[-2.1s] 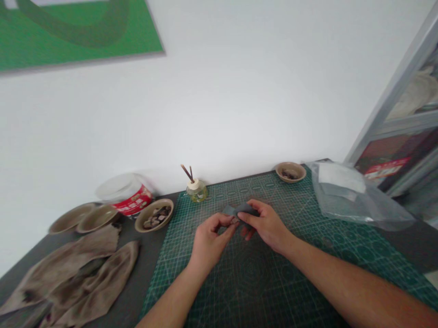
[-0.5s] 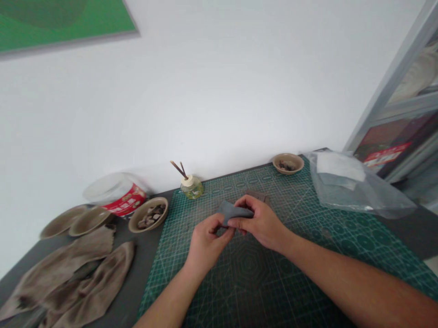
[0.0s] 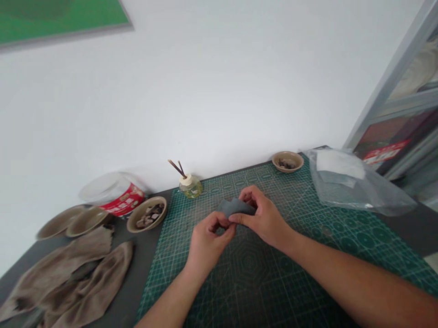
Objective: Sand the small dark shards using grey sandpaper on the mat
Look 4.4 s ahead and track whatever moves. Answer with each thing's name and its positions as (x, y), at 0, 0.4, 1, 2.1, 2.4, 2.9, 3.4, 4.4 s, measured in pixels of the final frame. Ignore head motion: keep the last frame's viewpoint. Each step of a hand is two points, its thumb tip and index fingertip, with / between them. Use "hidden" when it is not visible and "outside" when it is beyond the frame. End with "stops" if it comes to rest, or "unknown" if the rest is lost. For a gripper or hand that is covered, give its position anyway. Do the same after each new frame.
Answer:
grey sandpaper piece: (239, 208) (241, 213) (242, 211) (247, 212) (233, 242) (243, 244) stops
small dark shard: hidden hidden (231, 221) (217, 211) (210, 205) (244, 241) outside (246, 316)
left hand: (233, 226)/(229, 230) (234, 226)/(229, 229) (234, 226)/(231, 229) (220, 216)/(214, 219) (213, 209)/(206, 212) (246, 251)/(240, 237) outside (242, 275)/(256, 262)
right hand: (234, 217)/(240, 203) (232, 218)/(232, 215) (232, 217)/(230, 211) (240, 213)/(237, 210) (235, 246)/(236, 248) (259, 266)/(254, 234) outside outside/(243, 302)

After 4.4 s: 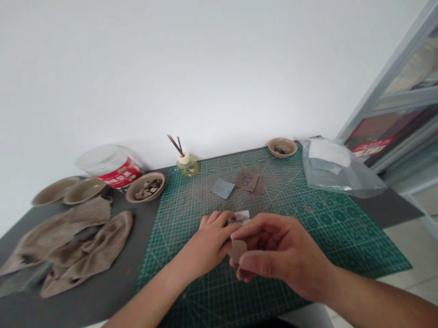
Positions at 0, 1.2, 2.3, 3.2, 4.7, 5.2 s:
small dark shard: (237, 250) (227, 206) (230, 208) (231, 207) (223, 206) (229, 206)
left hand: (233, 239)/(246, 230) (221, 214)/(227, 209) stops
right hand: (243, 268)/(236, 241) (233, 213)/(232, 215) stops

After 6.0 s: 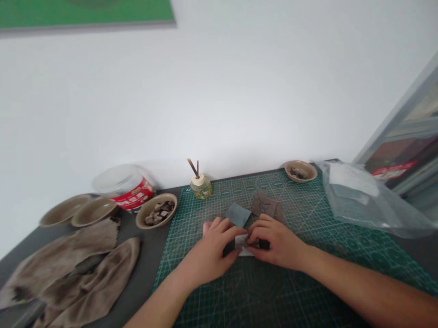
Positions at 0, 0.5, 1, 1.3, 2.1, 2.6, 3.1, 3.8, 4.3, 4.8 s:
grey sandpaper piece: (244, 246) (247, 246) (250, 247) (250, 239) (253, 219) (248, 227) (247, 230) (248, 236) (246, 237) (250, 229)
small dark shard: (245, 241) (235, 242) (233, 234) (231, 232) (233, 229) (234, 232) (234, 231) (234, 234) (233, 233) (234, 229)
left hand: (238, 251)/(247, 241) (235, 247)/(238, 246) (230, 238)/(233, 238) (231, 235)/(232, 233) (236, 234)/(231, 233) (238, 241)/(236, 230) (237, 241)/(234, 231) (239, 244)/(236, 235) (236, 241)/(233, 231) (236, 237)/(234, 230)
right hand: (251, 251)/(252, 248) (254, 254)/(249, 232) (258, 253)/(256, 249) (259, 249)/(248, 236) (246, 227)/(250, 230) (241, 235)/(237, 227) (243, 235)/(236, 231) (245, 242)/(236, 238) (249, 243)/(240, 238) (247, 233)/(242, 230)

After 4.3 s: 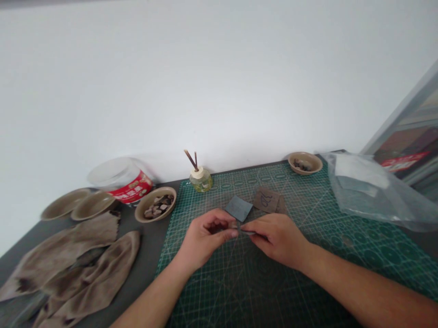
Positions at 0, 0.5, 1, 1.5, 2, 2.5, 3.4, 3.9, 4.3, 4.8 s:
grey sandpaper piece: (248, 231) (252, 222) (244, 235) (244, 233) (242, 234) (254, 228) (241, 232) (241, 227) (240, 223) (242, 219)
left hand: (237, 234)/(233, 225) (236, 230)/(235, 223) (237, 237)/(240, 230) (238, 236)/(239, 232) (237, 238)/(239, 235) (241, 239)/(236, 231) (235, 234)/(234, 232) (234, 229)/(230, 235) (234, 226)/(230, 229) (236, 227)/(234, 220)
right hand: (250, 236)/(241, 232) (248, 227)/(243, 223) (247, 234)/(238, 234) (247, 234)/(238, 232) (246, 236)/(237, 235) (249, 230)/(245, 228) (245, 235)/(230, 224) (247, 233)/(231, 221) (250, 229)/(234, 217) (252, 229)/(236, 216)

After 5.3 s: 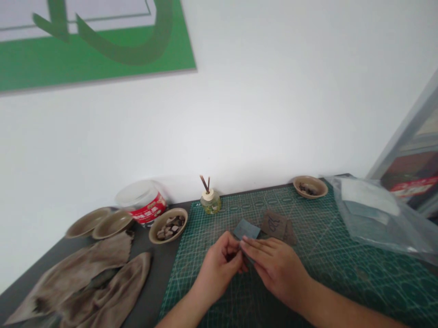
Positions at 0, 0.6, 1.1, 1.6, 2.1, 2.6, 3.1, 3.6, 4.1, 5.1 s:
grey sandpaper piece: (246, 251) (253, 268) (256, 279) stops
small dark shard: (241, 249) (235, 242) (247, 251) (252, 263) (251, 266) hidden hidden hidden hidden hidden
left hand: (246, 250)/(240, 253) (238, 247)/(234, 242) (247, 258)/(245, 259) (248, 270)/(254, 270) (249, 272)/(249, 274) (249, 283)/(252, 276) (249, 282)/(249, 273) (251, 290)/(246, 276) (240, 282)/(251, 281) (248, 276)/(252, 280)
right hand: (257, 259)/(240, 245) (254, 271)/(245, 257) (253, 266)/(246, 253) (255, 270)/(255, 269) (254, 271)/(255, 272) (258, 291)/(252, 284) (257, 288)/(255, 285) (257, 285)/(255, 280) (261, 298)/(256, 289) (262, 298)/(260, 283)

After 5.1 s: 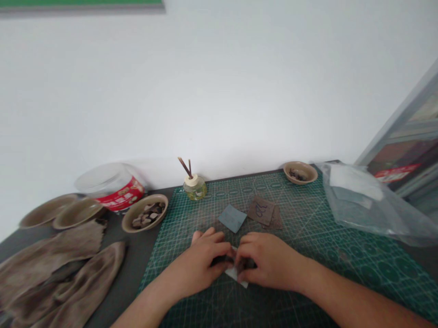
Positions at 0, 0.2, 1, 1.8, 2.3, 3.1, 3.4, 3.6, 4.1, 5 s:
grey sandpaper piece: (237, 272) (237, 272) (248, 280) (194, 244) (184, 239) (184, 239) (184, 239) (184, 239) (184, 239) hidden
small dark shard: hidden hidden (250, 228) (250, 216) (241, 232) (167, 225) (160, 220) (163, 217) (171, 207) (210, 206)
bunch of reed sticks: (187, 167) (187, 167) (187, 167) (187, 167) (187, 167) (188, 162) (187, 165) (188, 164) (212, 151) (253, 181)
left hand: (229, 263)/(234, 266) (230, 263)/(235, 265) (230, 273)/(243, 259) (179, 260)/(191, 243) (246, 234)/(245, 228) (166, 228)/(170, 218) (160, 228)/(161, 213) (162, 224)/(166, 210) (171, 210)/(171, 202) (213, 215)/(209, 203)
right hand: (243, 284)/(242, 269) (244, 287)/(242, 273) (249, 238)/(248, 226) (252, 223)/(253, 215) (241, 247)/(240, 238) (182, 167)/(188, 169) (182, 172)/(186, 175) (182, 172)/(188, 174) (210, 142)/(212, 152) (264, 165)/(258, 174)

